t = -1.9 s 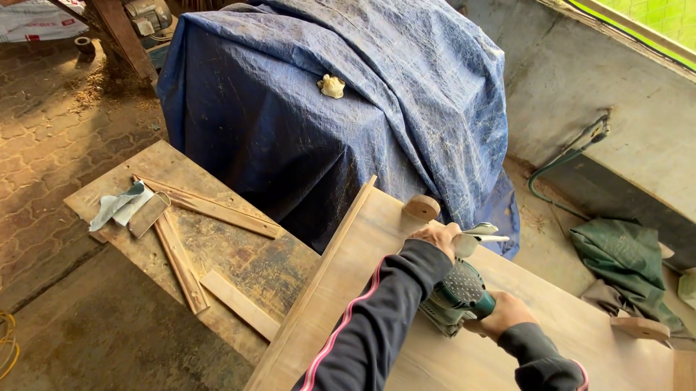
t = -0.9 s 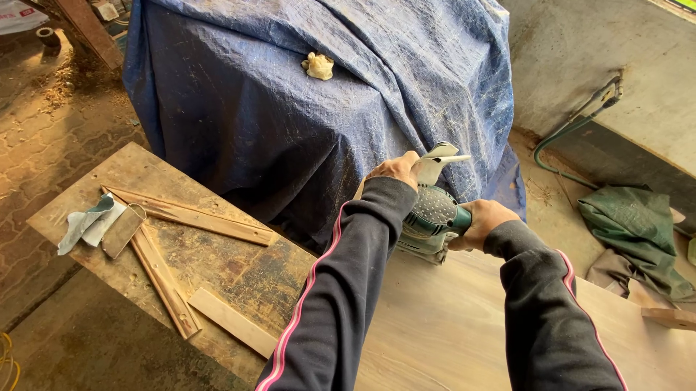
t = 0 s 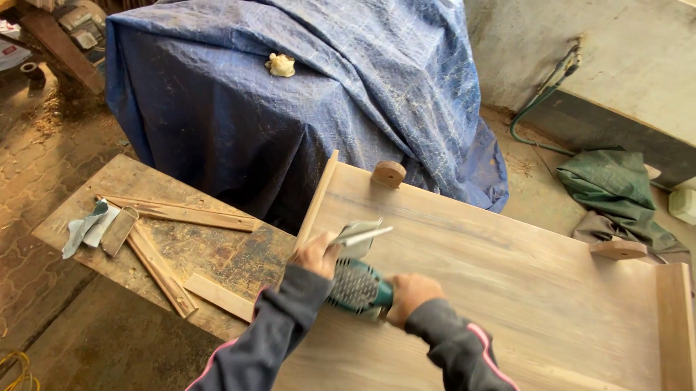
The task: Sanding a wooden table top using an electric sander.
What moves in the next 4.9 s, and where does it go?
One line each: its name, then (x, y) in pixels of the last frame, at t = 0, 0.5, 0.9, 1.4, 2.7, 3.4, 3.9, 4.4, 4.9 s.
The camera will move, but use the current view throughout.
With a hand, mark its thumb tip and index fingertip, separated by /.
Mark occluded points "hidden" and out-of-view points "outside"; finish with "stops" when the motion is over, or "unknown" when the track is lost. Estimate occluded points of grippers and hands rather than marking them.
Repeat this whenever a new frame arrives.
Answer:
teal electric sander: (353, 287) (380, 351) (412, 257) (421, 214) outside (402, 372) outside (442, 360) outside
folded grey sandpaper: (359, 237) (384, 297) (418, 207) (431, 163) (308, 366) (416, 313) (343, 351) (451, 289) (652, 338)
left hand: (339, 243)/(337, 241) (354, 310)/(357, 299) (400, 211)/(395, 211) (413, 168)/(406, 168) (279, 377)/(283, 364) (394, 317)/(390, 314) (318, 362)/(319, 348) (430, 294)/(426, 288) (625, 335)/(621, 328)
right hand: (382, 313)/(385, 296) (415, 367)/(412, 353) (430, 285)/(432, 264) (436, 245)/(440, 229) outside outside/(424, 387) outside outside/(473, 381) outside

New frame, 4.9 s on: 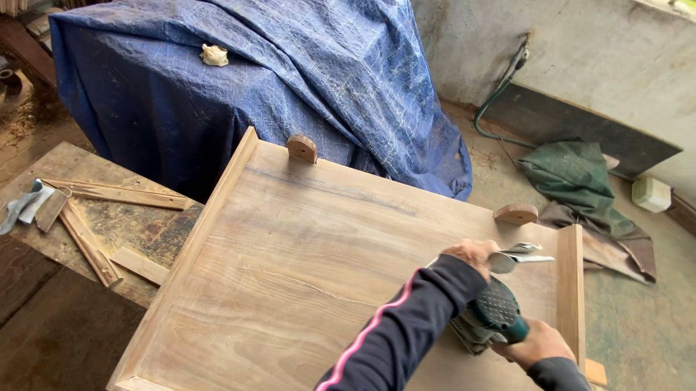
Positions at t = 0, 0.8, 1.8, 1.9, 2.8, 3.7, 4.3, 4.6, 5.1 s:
teal electric sander: (492, 310) (380, 218) (361, 185) (390, 188) (405, 198) (449, 277) (498, 332) (424, 280) (278, 221)
folded grey sandpaper: (513, 257) (387, 166) (362, 133) (392, 136) (413, 148) (458, 219) (515, 275) (435, 222) (277, 165)
left hand: (493, 257)/(492, 253) (368, 170)/(370, 171) (349, 135)/(345, 141) (379, 136)/(375, 141) (396, 149)/(395, 150) (439, 223)/(432, 224) (496, 276)/(492, 274) (411, 226)/(415, 221) (264, 173)/(260, 173)
right hand: (495, 345)/(507, 341) (392, 246)/(400, 237) (379, 212)/(380, 199) (405, 215)/(407, 202) (417, 225)/(426, 217) (459, 310)/(466, 296) (500, 372)/(513, 363) (427, 311)/(439, 308) (302, 245)/(306, 235)

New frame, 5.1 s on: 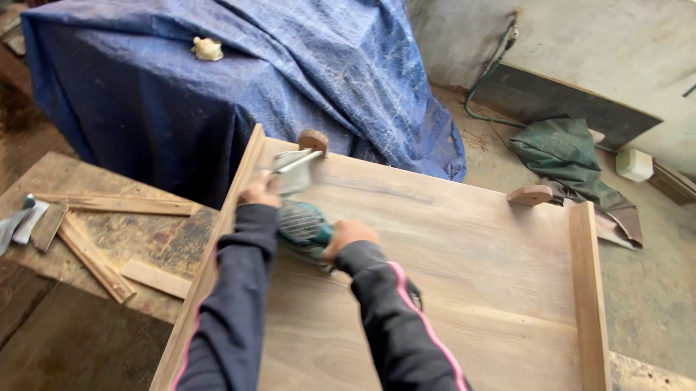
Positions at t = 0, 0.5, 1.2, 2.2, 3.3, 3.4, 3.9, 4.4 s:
teal electric sander: (301, 228) (352, 222) (555, 305) (356, 290) (495, 343) (529, 354) outside outside
folded grey sandpaper: (294, 168) (345, 161) (579, 246) (358, 223) (517, 286) (557, 302) (626, 366) (440, 353)
left hand: (281, 177)/(275, 178) (334, 167)/(326, 168) (555, 248)/(554, 242) (340, 229)/(334, 228) (489, 285)/(494, 279) (529, 298)/(536, 292) (587, 357)/(593, 354) (413, 359)/(414, 352)
right hand: (333, 253)/(334, 242) (378, 251)/(380, 236) (546, 341)/(560, 337) (371, 330)/(382, 314) (520, 385)/(515, 356) outside/(545, 371) outside outside

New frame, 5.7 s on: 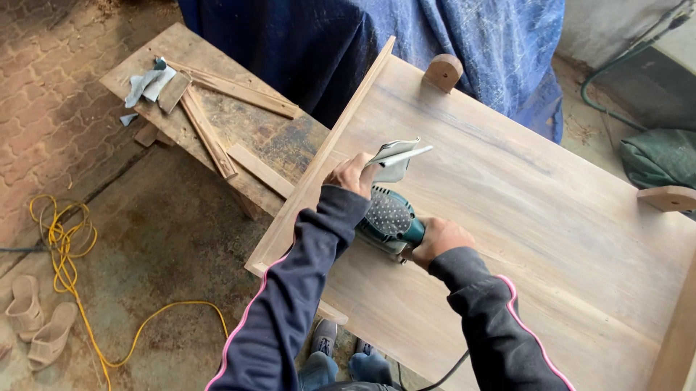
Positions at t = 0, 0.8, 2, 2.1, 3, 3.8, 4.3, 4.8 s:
teal electric sander: (386, 217) (337, 278) outside outside (538, 363) (685, 272) (690, 303) outside
folded grey sandpaper: (396, 157) (345, 224) (547, 341) (535, 346) (542, 298) outside outside (683, 374)
left hand: (376, 165)/(369, 168) (315, 233)/(317, 228) (518, 343)/(511, 335) (503, 349)/(501, 342) (520, 305)/(518, 295) (690, 220)/(680, 218) (694, 252)/(682, 249) (646, 368)/(651, 359)
right hand: (400, 255)/(408, 236) (361, 311)/(374, 294) outside outside outside/(566, 382) (695, 306)/(694, 288) outside outside

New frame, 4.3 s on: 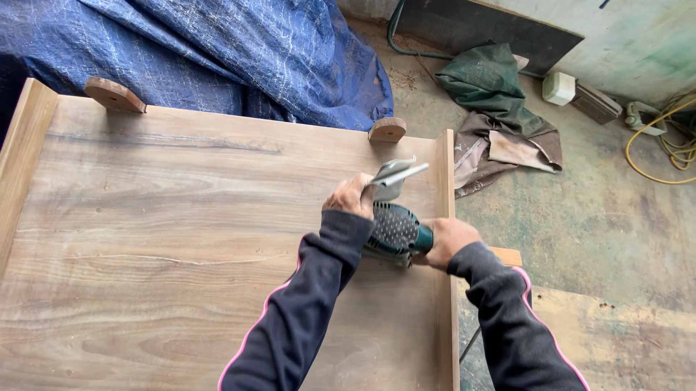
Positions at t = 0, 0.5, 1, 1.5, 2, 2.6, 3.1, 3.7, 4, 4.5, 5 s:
teal electric sander: (394, 231) (370, 355) (363, 247) (353, 178) (331, 197) (306, 336) (370, 303) (401, 175) (384, 184) (397, 271) (399, 344)
folded grey sandpaper: (394, 178) (373, 311) (365, 196) (352, 121) (329, 141) (297, 284) (365, 255) (402, 118) (393, 123) (434, 219) (439, 285)
left hand: (375, 185)/(370, 185) (343, 320)/(347, 309) (340, 207)/(342, 202) (336, 130)/(330, 133) (308, 149)/(304, 153) (268, 304)/(270, 292) (339, 271)/(341, 261) (381, 128)/(377, 130) (375, 127)/(371, 129) (412, 214)/(409, 213) (417, 280)/(418, 278)
right hand: (413, 260)/(415, 237) (397, 378)/(397, 345) (390, 269)/(383, 245) (377, 207)/(377, 183) (359, 225)/(360, 204) (341, 358)/(342, 332) (402, 318)/(395, 297) (420, 203)/(420, 180) (399, 218)/(406, 201) (391, 309)/(408, 297) (376, 372)/(396, 365)

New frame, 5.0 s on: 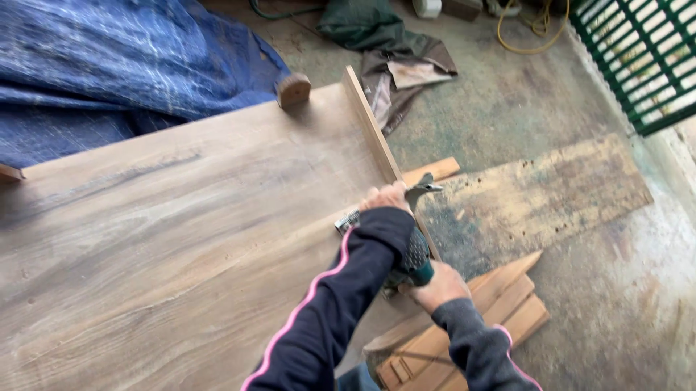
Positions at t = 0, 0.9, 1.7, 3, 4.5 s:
teal electric sander: (411, 254) (390, 150) (337, 125) (180, 144) (298, 145)
folded grey sandpaper: (421, 190) (402, 87) (350, 61) (142, 81) (256, 89)
left hand: (401, 195)/(401, 194) (386, 92)/(383, 91) (335, 65)/(330, 63) (124, 101)/(124, 101) (244, 114)/(243, 112)
right hand: (403, 286)/(416, 273) (382, 184)/(396, 179) (329, 159)/(344, 155) (207, 165)/(209, 150) (325, 165)/(320, 142)

